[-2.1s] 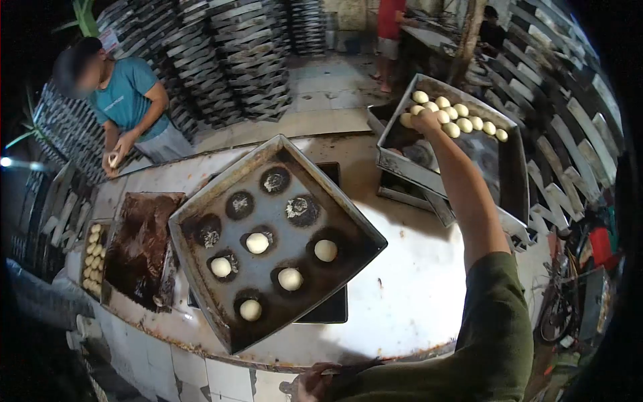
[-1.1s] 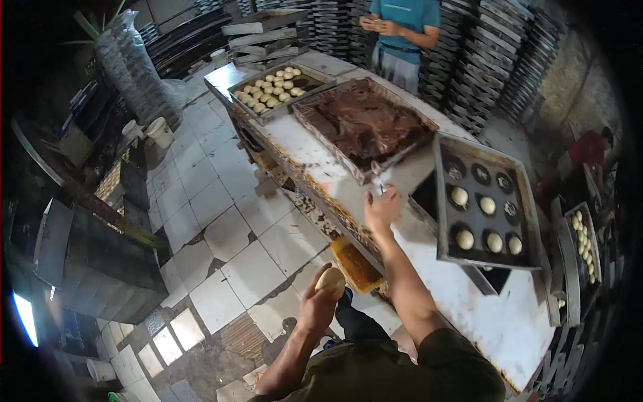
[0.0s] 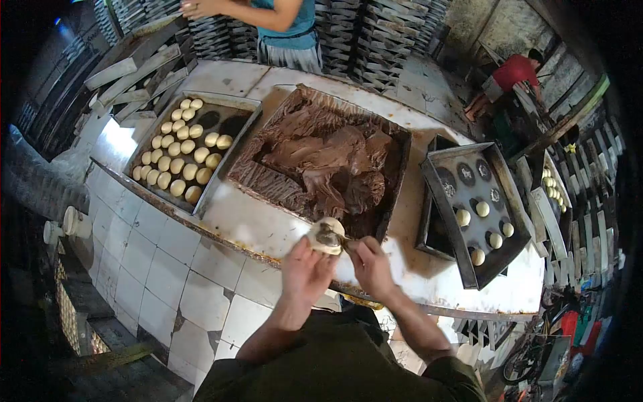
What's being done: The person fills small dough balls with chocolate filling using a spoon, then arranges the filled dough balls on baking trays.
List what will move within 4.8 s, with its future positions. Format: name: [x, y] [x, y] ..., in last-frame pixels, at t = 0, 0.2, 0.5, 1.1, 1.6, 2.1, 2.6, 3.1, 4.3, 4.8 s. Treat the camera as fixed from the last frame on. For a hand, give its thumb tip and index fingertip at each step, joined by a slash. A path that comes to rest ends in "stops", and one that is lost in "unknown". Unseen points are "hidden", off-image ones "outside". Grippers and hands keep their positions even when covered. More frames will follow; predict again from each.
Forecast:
metal spoon: [340, 239] [373, 240] [385, 247] [392, 255] [392, 255] [392, 255] [392, 255] [392, 255] [392, 255] [372, 239]
pale dough ball: [327, 235] [300, 233] [357, 285] [418, 324] [501, 286] [502, 261] [501, 232] [498, 200] stops
pale dough ball: [543, 176] [543, 176] [543, 176] [543, 176] [543, 176] [543, 176] [543, 176] [543, 176] [373, 339] [347, 277]
left hand: [301, 239]/[318, 231] [301, 249]/[308, 230] [384, 297]/[368, 269] [448, 339]/[446, 327] [526, 292]/[528, 287] [502, 300]/[501, 292] [491, 312]/[491, 307] [508, 305]/[506, 302] [421, 386]/[414, 371] [380, 306]/[372, 290]
right hand: [355, 251]/[354, 248] [383, 254]/[381, 248] [396, 269]/[391, 265] [458, 342]/[459, 329] [514, 311]/[517, 306] [518, 282]/[518, 282] [529, 260]/[531, 251] [543, 180]/[544, 175] [400, 314]/[396, 301] [374, 251]/[372, 248]

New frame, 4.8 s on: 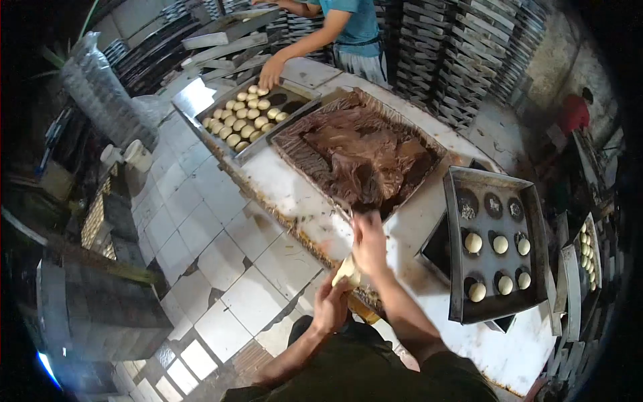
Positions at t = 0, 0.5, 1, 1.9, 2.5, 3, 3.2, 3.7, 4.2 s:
metal spoon: [367, 222] [345, 190] [383, 234] [383, 243] [383, 243] [383, 243] [383, 243] [383, 243] hidden
pale dough ball: [347, 271] [315, 242] [329, 225] [383, 351] [492, 347] hidden hidden hidden [467, 199]
left hand: [344, 281]/[346, 266] [289, 211]/[302, 209] [304, 211]/[316, 193] [394, 383]/[406, 370] [508, 361]/[521, 348] [482, 366]/[488, 356] [467, 365]/[476, 356] [448, 350]/[453, 339] [499, 337]/[500, 327]
right hand: [357, 223]/[357, 220] [352, 194]/[353, 196] [386, 250]/[385, 242] [403, 382]/[405, 372] [525, 364]/[526, 361] [521, 337]/[520, 339] [504, 360]/[509, 353] [464, 201]/[468, 194] [588, 248]/[587, 249]

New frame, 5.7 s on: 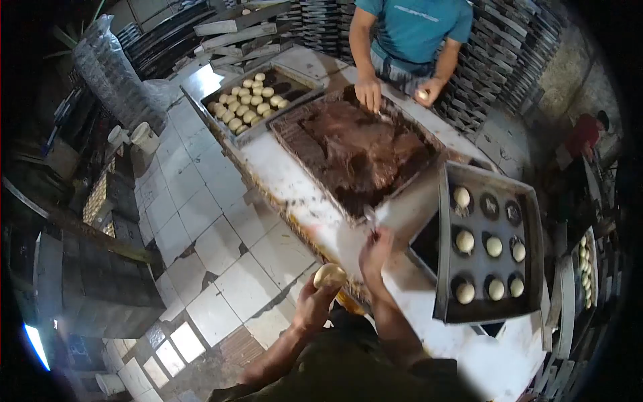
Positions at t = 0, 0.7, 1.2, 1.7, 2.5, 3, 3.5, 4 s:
metal spoon: [371, 221] [331, 196] [370, 225] [369, 234] stops
pale dough ball: [330, 276] [336, 223] [321, 234] [347, 300] [482, 359] [491, 320] [495, 268] [491, 205]
left hand: [333, 284]/[336, 271] [310, 190]/[319, 191] [306, 208]/[317, 199] [347, 313]/[356, 296] [502, 373]/[513, 363] [470, 362]/[475, 356] [423, 334]/[424, 333] [471, 350]/[468, 349]
right hand: [370, 230]/[376, 226] [336, 206]/[335, 195] [369, 241]/[372, 224] [353, 326]/[360, 317] [513, 365]/[512, 363] [497, 353]/[500, 350] [523, 246]/[526, 237] [573, 228]/[573, 228]

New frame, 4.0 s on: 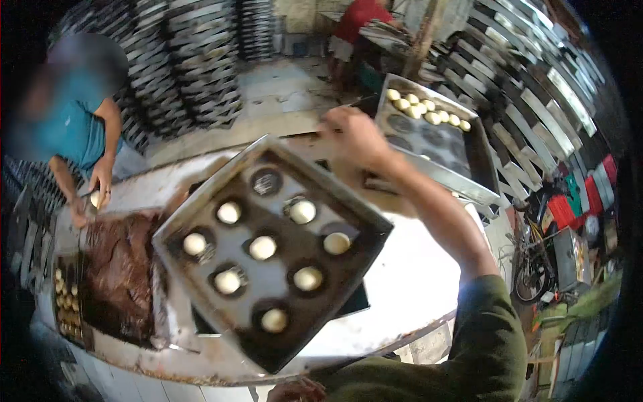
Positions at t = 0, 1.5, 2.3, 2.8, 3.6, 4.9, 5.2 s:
metal spoon: [175, 347] [171, 343] [121, 336] [166, 338] [177, 349] stops
pale dough ball: hidden outside [129, 364] [124, 368] outside hidden hidden
left hand: [307, 391]/[317, 378] outside [117, 364]/[123, 357] [112, 377]/[111, 355] outside [253, 372]/[250, 362] [229, 357]/[228, 348]
right hand: [324, 133]/[330, 127] [182, 355]/[181, 347] [122, 339]/[126, 336] [176, 347]/[173, 344] outside [413, 298]/[413, 291] [314, 201]/[313, 181]

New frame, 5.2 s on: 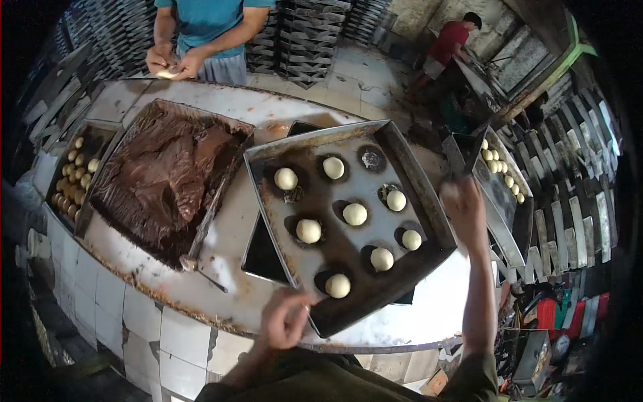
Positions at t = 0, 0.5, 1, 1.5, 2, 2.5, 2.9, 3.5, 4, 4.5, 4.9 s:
square metal baking tray: [350, 219] [351, 218] [363, 226] [346, 299] stops
square metal baking tray: [458, 326] [458, 326] [458, 326] [458, 326] [458, 326] [456, 317] [454, 304] [437, 246] [353, 204] [368, 210] [360, 204]
left hand: [303, 308]/[307, 298] [314, 325]/[286, 297] [338, 330]/[308, 309] [341, 325]/[311, 313] [422, 370]/[418, 367] unknown
right hand: [445, 199]/[450, 184] [449, 200]/[458, 193] [448, 217]/[446, 210] [469, 332]/[474, 329] [435, 360]/[431, 359] unknown

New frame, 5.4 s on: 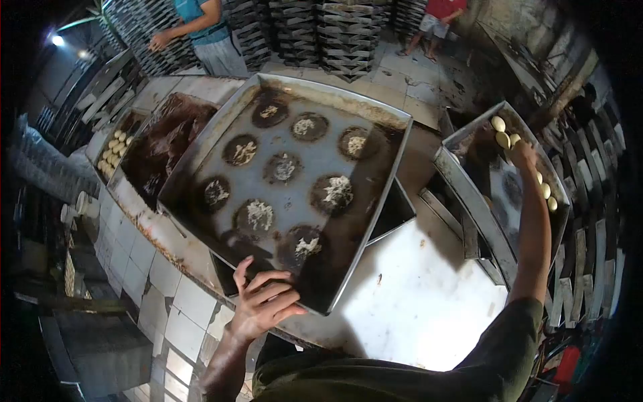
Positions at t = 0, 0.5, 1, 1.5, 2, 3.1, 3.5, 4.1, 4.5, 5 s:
metal spoon: hidden hidden [156, 228] [141, 183] [115, 189] [174, 215] stops
pale dough ball: [515, 142] [209, 349] [126, 297] [115, 224] [108, 193] [141, 316] [277, 347] [245, 301] [225, 265] [204, 218]
left hand: [304, 311]/[293, 298] [202, 345]/[230, 333] [135, 302]/[144, 287] [125, 236]/[134, 224] [114, 198]/[123, 195] [160, 313]/[169, 305] [293, 347]/[289, 331] [301, 346]/[306, 336] [218, 328]/[221, 322] [202, 294]/[200, 270]
right hand: [508, 150]/[517, 145] [232, 362]/[226, 350] [164, 237]/[168, 237] [149, 187]/[152, 186] [121, 199]/[120, 194] [154, 316]/[156, 307] [290, 374]/[285, 364] [407, 322]/[409, 322] [352, 344]/[356, 333] [208, 221]/[215, 196]

